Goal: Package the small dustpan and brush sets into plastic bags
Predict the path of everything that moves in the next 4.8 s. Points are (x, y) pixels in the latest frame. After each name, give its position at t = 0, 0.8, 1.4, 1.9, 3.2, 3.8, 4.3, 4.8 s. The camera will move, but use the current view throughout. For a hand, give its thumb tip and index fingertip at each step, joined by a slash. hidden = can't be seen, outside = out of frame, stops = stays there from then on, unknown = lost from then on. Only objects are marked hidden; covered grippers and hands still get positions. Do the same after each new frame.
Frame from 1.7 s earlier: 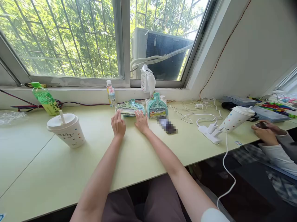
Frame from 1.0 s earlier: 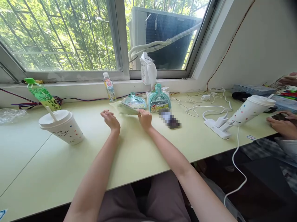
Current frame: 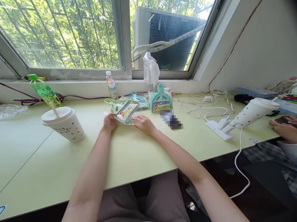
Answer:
light green dustpan: (124, 111) (134, 113) (140, 113) (138, 114) (140, 116) (131, 108) (133, 128) (131, 128)
light green brush with grey bristles: (125, 110) (134, 113) (141, 112) (139, 113) (142, 114) (145, 115) (153, 119) (147, 128)
yellow printed label card: (127, 112) (139, 116) (146, 115) (144, 116) hidden hidden (166, 133) hidden
clear plastic bag: (123, 112) (127, 115) (106, 104) (100, 111) stops
left hand: (116, 114)/(119, 110) (125, 120)/(131, 116) (100, 112)/(105, 109) (101, 109)/(105, 111) (139, 114)/(138, 109) (114, 107)/(119, 104) (129, 117)/(129, 120) (128, 118)/(129, 120)
right hand: (133, 125)/(133, 121) (143, 115)/(146, 112) (149, 113)/(152, 110) (147, 114)/(150, 111) (141, 112)/(143, 112) (148, 107)/(146, 108) (150, 108)/(155, 114) (144, 117)/(148, 120)

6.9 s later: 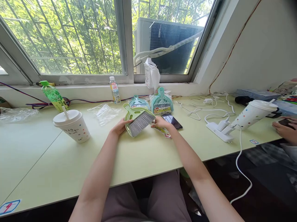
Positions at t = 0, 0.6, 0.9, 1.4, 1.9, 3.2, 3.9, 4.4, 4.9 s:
light green dustpan: (138, 121) (137, 120) (136, 121) (139, 121) (139, 115) (144, 117) (141, 116) (145, 115) (143, 115)
light green brush with grey bristles: (139, 120) (137, 120) (136, 121) (139, 121) (139, 115) (144, 117) (142, 116) stops
yellow printed label card: (164, 131) (150, 138) (143, 131) (141, 126) (143, 119) (150, 119) (147, 118) (150, 116) (147, 117)
clear plastic bag: (105, 113) (105, 113) (105, 113) (105, 113) (105, 113) (110, 115) (108, 100) (118, 100) (128, 100)
left hand: (134, 120)/(135, 117) (133, 119)/(132, 117) (133, 119)/(132, 116) (137, 125)/(137, 118) (139, 120)/(134, 112) (119, 120)/(116, 120) (115, 111)/(116, 110) (119, 112)/(121, 111) (127, 113)/(125, 108)
right hand: (152, 127)/(151, 123) (151, 127)/(149, 127) (146, 120)/(145, 122) (148, 119)/(150, 120) (149, 114)/(152, 114) (149, 118)/(151, 116) (146, 117)/(148, 115) (149, 116)/(152, 115) (147, 117)/(149, 115)

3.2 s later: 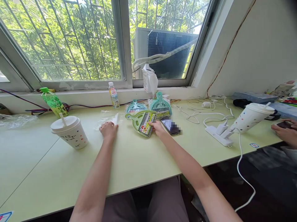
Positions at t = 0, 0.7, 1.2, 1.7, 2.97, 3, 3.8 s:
clear plastic bag: (108, 121) (106, 107) (116, 106) (125, 106) (125, 109) (124, 109) (123, 111)
left hand: (117, 125)/(114, 125) (113, 116)/(114, 115) (117, 118)/(119, 117) (125, 118)/(123, 113) (123, 117)/(126, 118) (125, 118)/(126, 118) (125, 117)/(127, 114)

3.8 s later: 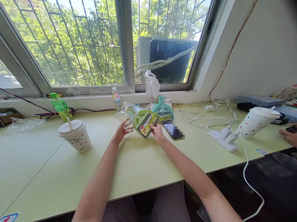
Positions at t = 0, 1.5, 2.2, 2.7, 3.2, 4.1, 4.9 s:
clear plastic bag: (126, 115) (137, 116) (140, 115) (144, 117) (145, 117) (141, 116) (146, 120)
left hand: (127, 121)/(130, 118) (147, 127)/(146, 124) (146, 126)/(145, 125) (146, 127)/(145, 125) (146, 127)/(145, 124) (143, 126)/(143, 124) (146, 127)/(149, 126)
right hand: (148, 124)/(150, 123) (151, 124)/(154, 123) (153, 121)/(153, 121) (158, 119)/(159, 119) (159, 118)/(160, 119) (152, 121)/(154, 118) (152, 123)/(156, 121)

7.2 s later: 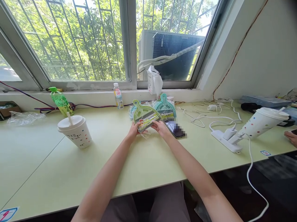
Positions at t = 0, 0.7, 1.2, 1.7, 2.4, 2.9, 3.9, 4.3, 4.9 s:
light green dustpan: (145, 116) (139, 118) (141, 118) (143, 119) (144, 119) (148, 116) (144, 118) (140, 119) hidden
light green brush with grey bristles: (145, 115) (139, 118) (141, 118) (143, 118) (144, 118) (148, 116) (144, 117) (140, 118) hidden
yellow printed label card: (148, 120) (140, 122) (142, 122) (145, 122) (146, 123) (149, 121) (145, 124) (140, 125) hidden
clear plastic bag: (145, 118) (139, 119) (140, 119) (142, 120) (144, 119) (148, 117) (144, 119) (140, 119) hidden
left hand: (142, 123)/(138, 119) (131, 124)/(132, 121) (134, 125)/(136, 124) (138, 128)/(138, 126) (140, 123)/(138, 120) (145, 130)/(142, 116) (138, 124)/(137, 122) (133, 123)/(132, 122) unknown
right hand: (152, 121)/(153, 120) (152, 120)/(150, 117) (154, 119)/(152, 120) (156, 117)/(155, 117) (157, 120)/(156, 117) (159, 121)/(159, 118) (152, 121)/(154, 116) (151, 122)/(151, 119) (145, 125)/(142, 125)

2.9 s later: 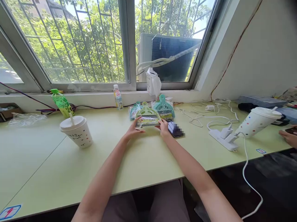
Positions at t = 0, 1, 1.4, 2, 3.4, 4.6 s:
light green dustpan: (148, 117) (143, 118) (140, 119) hidden (109, 116) (108, 116)
light green brush with grey bristles: (148, 116) (143, 118) (140, 118) hidden (109, 115) (108, 116)
yellow printed label card: (148, 121) (144, 124) (140, 125) hidden hidden hidden
clear plastic bag: (148, 117) (143, 119) (140, 120) hidden (108, 116) (107, 117)
teal dustpan and brush set: (136, 110) (136, 110) (136, 110) (136, 110) (136, 110) (144, 120)
left hand: (144, 130)/(141, 116) (138, 124)/(136, 123) (133, 124)/(132, 122) unknown
right hand: (158, 121)/(158, 118) (152, 121)/(153, 116) (150, 122)/(150, 119) (144, 126)/(142, 125) (141, 129)/(139, 130) (144, 128)/(138, 124)

